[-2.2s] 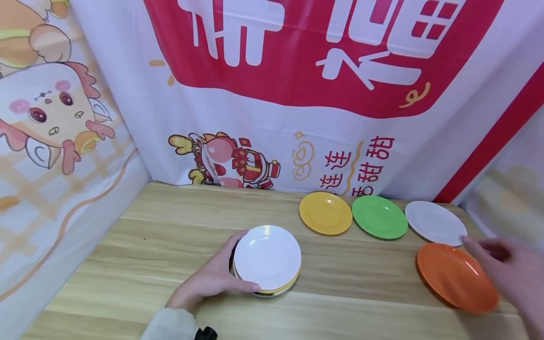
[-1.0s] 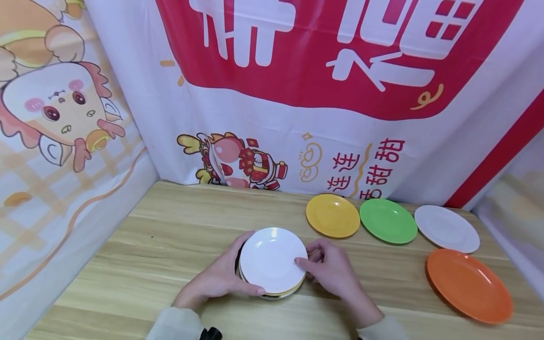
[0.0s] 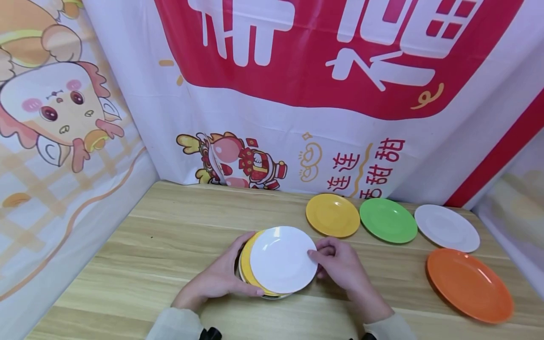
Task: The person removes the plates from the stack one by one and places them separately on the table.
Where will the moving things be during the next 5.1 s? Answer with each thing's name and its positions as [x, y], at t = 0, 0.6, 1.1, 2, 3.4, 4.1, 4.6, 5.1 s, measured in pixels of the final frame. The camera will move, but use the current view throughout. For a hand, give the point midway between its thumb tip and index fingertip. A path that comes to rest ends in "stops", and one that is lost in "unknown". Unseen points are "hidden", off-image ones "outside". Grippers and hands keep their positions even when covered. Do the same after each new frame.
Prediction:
white plate: [284, 259] [297, 259] [310, 257] [363, 268] [393, 275] stops
right hand: [307, 250] [318, 247] [332, 245] [388, 263] [418, 290] [419, 290] [363, 254] [305, 257]

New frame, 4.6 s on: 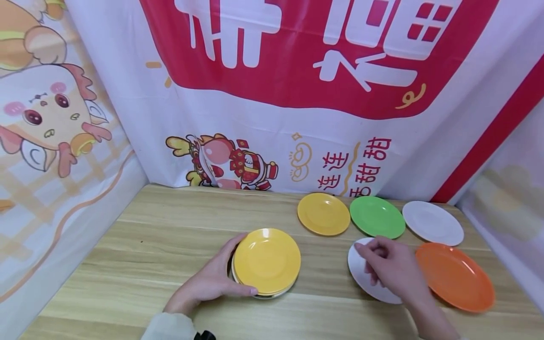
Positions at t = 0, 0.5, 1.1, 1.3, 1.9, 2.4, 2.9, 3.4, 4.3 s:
yellow plate: [267, 260] [267, 260] [266, 261] [265, 260] [263, 262] [266, 263] [268, 262] [274, 257] [328, 258]
right hand: [353, 250] [297, 255] [287, 261] [285, 262] [282, 261] [286, 259] [289, 256] [294, 251] [349, 251]

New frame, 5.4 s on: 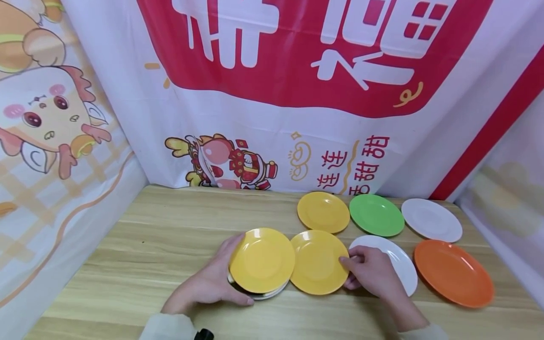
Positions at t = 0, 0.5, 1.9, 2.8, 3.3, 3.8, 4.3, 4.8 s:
yellow plate: [262, 260] [257, 257] [256, 259] [261, 255] [268, 232] [267, 209] stops
right hand: [338, 258] [339, 261] [288, 248] [283, 245] [289, 228] [287, 214] [288, 213] [286, 217]

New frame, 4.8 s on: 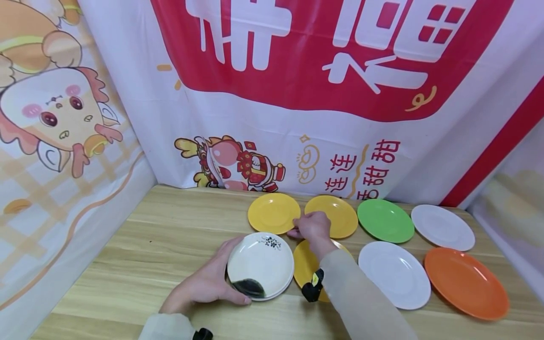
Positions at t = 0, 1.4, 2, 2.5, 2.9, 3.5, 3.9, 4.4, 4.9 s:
cream plate with dark floral pattern: [260, 265] [260, 265] [260, 265] [260, 265] [260, 265] [261, 267] [255, 264] [232, 235] [209, 225]
left hand: [245, 265] [246, 265] [247, 265] [248, 263] [248, 262] [234, 253] [229, 250] [203, 228] [181, 223]
right hand: [294, 220] [284, 242] [278, 265] [275, 265] stops

